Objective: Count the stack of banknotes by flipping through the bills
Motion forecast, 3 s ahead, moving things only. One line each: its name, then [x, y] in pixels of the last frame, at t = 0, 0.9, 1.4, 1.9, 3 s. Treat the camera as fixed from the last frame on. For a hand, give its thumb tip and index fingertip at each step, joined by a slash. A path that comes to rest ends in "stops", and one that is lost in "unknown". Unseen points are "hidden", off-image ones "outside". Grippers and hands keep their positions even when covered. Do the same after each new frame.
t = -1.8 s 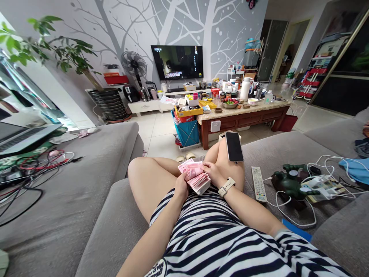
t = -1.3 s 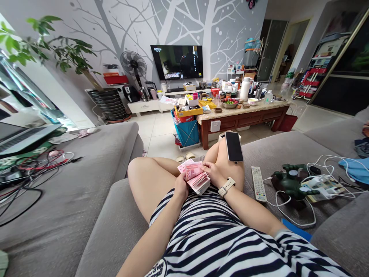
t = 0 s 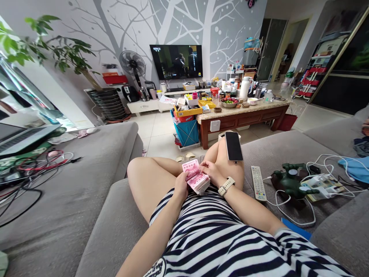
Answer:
right hand: [198, 167]/[200, 167] [199, 166]/[201, 170] [199, 166]/[200, 169] [216, 162]/[216, 162] [239, 152]/[239, 154]

